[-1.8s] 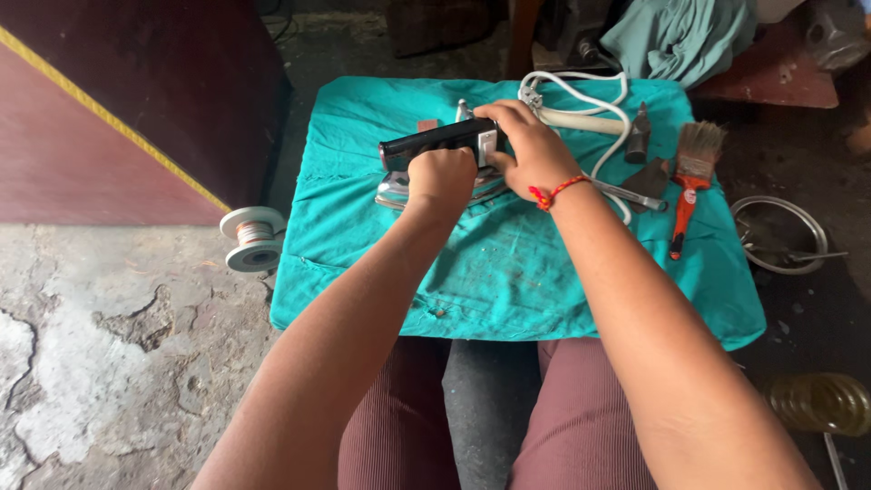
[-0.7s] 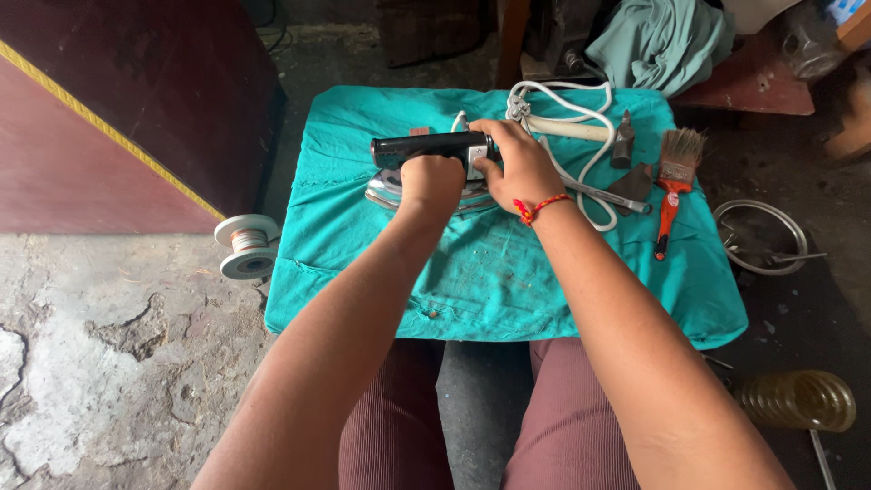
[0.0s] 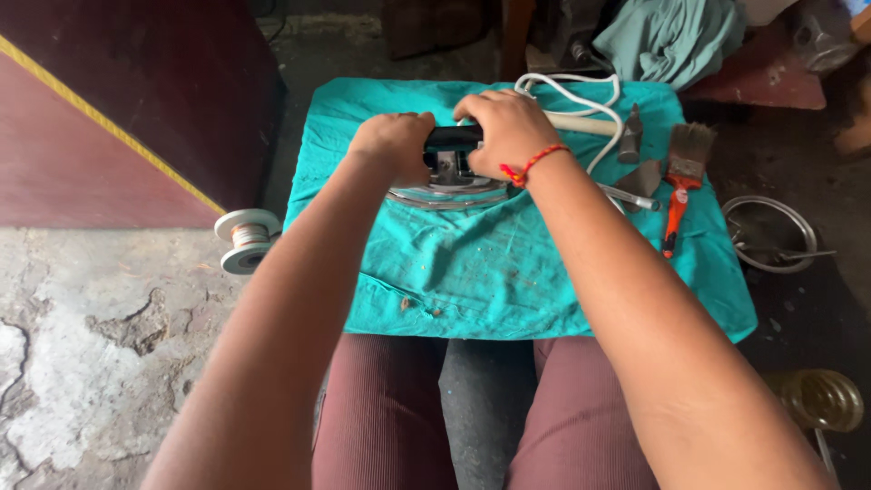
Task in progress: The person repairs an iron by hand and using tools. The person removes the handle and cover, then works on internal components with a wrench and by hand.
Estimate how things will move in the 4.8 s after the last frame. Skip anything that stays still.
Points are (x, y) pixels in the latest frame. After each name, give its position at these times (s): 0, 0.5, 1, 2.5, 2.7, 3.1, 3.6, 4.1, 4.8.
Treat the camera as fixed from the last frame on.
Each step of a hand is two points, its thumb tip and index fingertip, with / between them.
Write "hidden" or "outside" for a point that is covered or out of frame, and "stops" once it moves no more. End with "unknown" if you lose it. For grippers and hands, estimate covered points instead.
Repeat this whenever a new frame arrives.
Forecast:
left hand: (422, 172)/(425, 140) (436, 176)/(446, 142) (434, 177)/(444, 148) (433, 171)/(445, 150) (435, 170)/(445, 148) (431, 185)/(443, 151) stops
right hand: (473, 153)/(462, 121) (472, 176)/(478, 148) (474, 192)/(480, 157) (478, 170)/(482, 152) (474, 176)/(477, 153) (472, 194)/(471, 158) stops

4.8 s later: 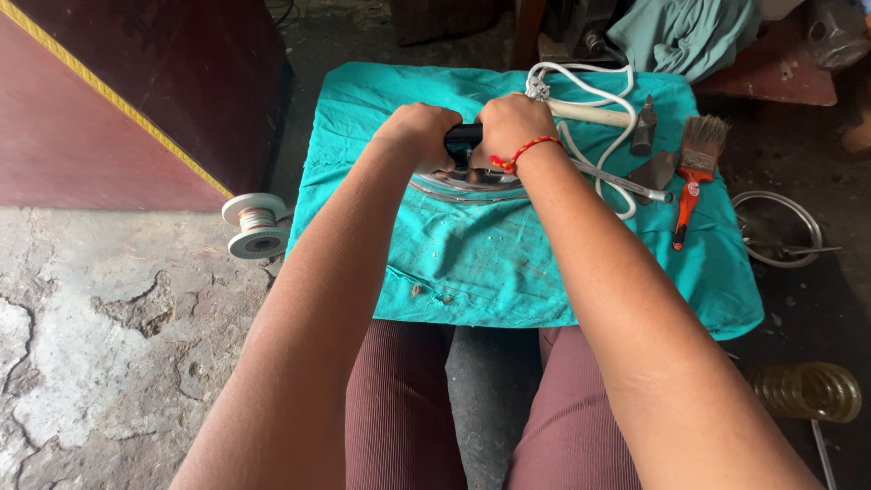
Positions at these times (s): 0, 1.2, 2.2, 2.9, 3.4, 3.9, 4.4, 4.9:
chrome electric iron with black handle: (463, 162) (469, 163) (470, 161) (481, 157) (481, 156) (474, 161) stops
right hand: (480, 176)/(485, 143) (478, 160)/(473, 135) (473, 169)/(464, 121) (578, 197)/(577, 164) (609, 170)/(607, 157) (486, 170)/(484, 140) (483, 179)/(492, 143) (480, 181)/(490, 142)

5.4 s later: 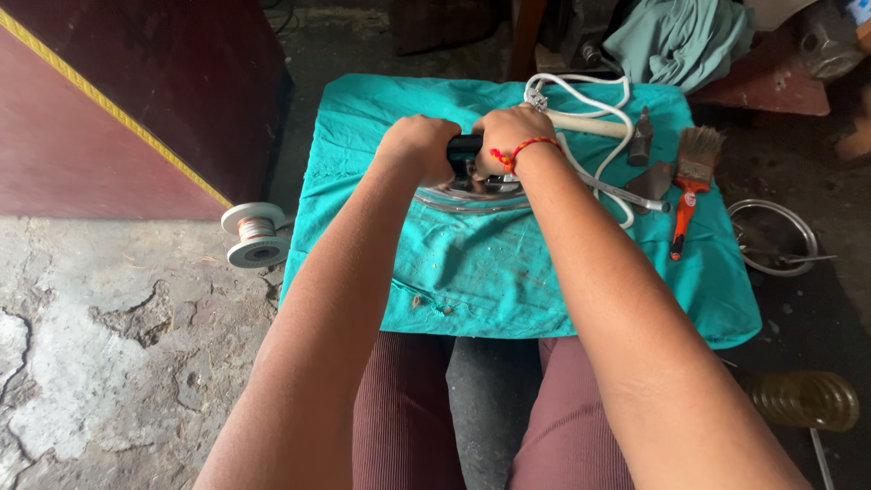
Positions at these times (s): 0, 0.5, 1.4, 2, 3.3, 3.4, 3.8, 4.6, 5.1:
chrome electric iron with black handle: (468, 173) (470, 174) (467, 168) (467, 170) (479, 170) (479, 171) (477, 171) (462, 178) (503, 158)
left hand: (437, 176)/(449, 151) (445, 174)/(452, 142) (435, 211)/(420, 146) (426, 190)/(449, 131) (431, 166)/(444, 146) (431, 167)/(444, 145) (431, 170)/(442, 144) (462, 215)/(420, 118) (462, 214)/(428, 154)
right hand: (480, 184)/(476, 139) (488, 166)/(477, 132) (489, 161)/(491, 130) (473, 202)/(478, 191) (601, 204)/(599, 195) (602, 206)/(605, 197) (598, 210)/(600, 197) (462, 165)/(453, 138) (529, 121)/(538, 91)

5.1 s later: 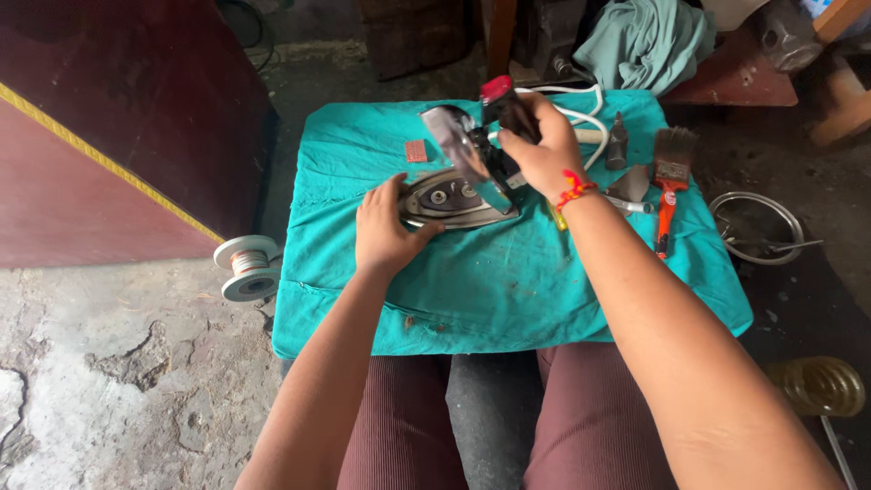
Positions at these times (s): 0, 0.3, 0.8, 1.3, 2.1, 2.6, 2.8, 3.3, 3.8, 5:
chrome electric iron with black handle: (478, 171) (483, 172) (484, 170) (482, 169) (476, 163) (480, 162) (477, 153) (467, 147) stops
left hand: (443, 229)/(404, 173) (449, 235)/(407, 177) (451, 233)/(405, 181) (452, 238)/(399, 188) (441, 241)/(399, 211) (451, 238)/(398, 211) (439, 236)/(398, 210) (441, 241)/(402, 216) (418, 252)/(414, 211) (421, 235)/(424, 213)
right hand: (499, 135)/(505, 105) (524, 132)/(531, 113) (531, 153)/(551, 122) (525, 188)/(543, 160) (504, 184)/(526, 153) (497, 207)/(513, 203) (499, 197)/(508, 196) (497, 182)/(501, 183) (491, 201)/(492, 192) (496, 205)/(494, 194)

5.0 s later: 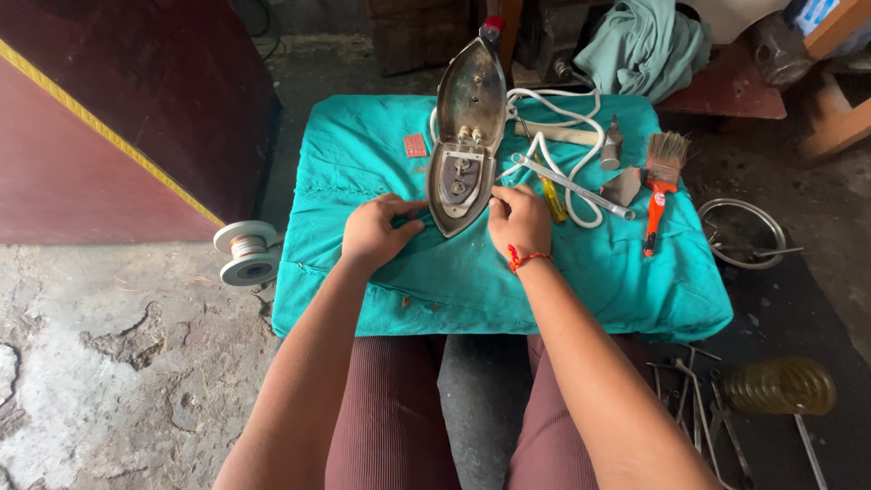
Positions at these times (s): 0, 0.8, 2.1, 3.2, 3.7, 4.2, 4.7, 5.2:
chrome electric iron with black handle: (467, 143) (463, 137) (466, 132) (468, 127) (465, 126) (463, 121) (464, 122) (468, 128)
left hand: (421, 226)/(424, 204) (416, 225)/(429, 209) (426, 232)/(418, 212) (422, 226)/(416, 213) (421, 226)/(414, 212) (419, 223)/(411, 211) (419, 223)/(411, 211) (422, 222)/(416, 184)
right hand: (494, 200)/(493, 189) (479, 200)/(491, 182) (477, 222)/(508, 175) (502, 197)/(530, 181) (491, 216)/(511, 211) (492, 192)/(497, 206) (489, 193)/(489, 200) (498, 202)/(491, 198)

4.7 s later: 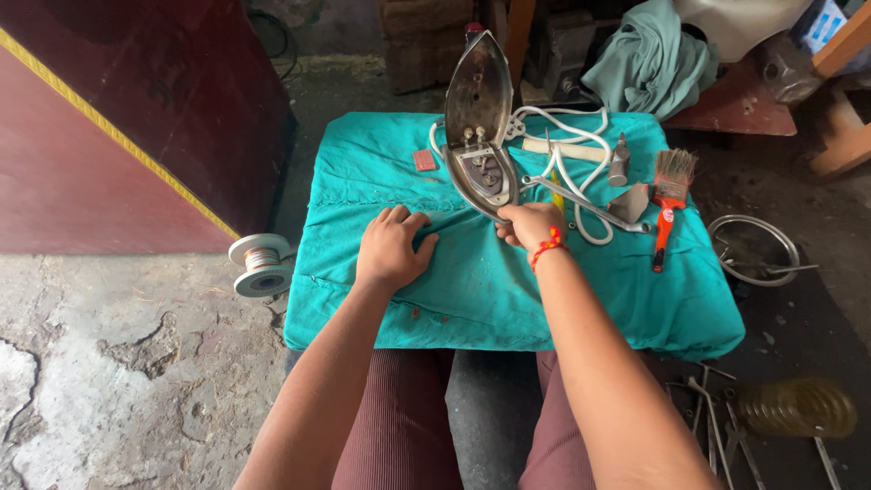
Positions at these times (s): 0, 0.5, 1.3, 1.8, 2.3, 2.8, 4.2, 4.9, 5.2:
left hand: (433, 238)/(425, 226) (436, 238)/(430, 200) (442, 237)/(428, 196) (453, 253)/(461, 212) stops
right hand: (501, 210)/(501, 216) (511, 219)/(504, 215) (499, 225)/(515, 244) (506, 223)/(521, 232) (503, 225)/(522, 233) (499, 229)/(517, 235) (499, 184)/(522, 129) (513, 211)/(510, 186) (526, 217)/(508, 214)

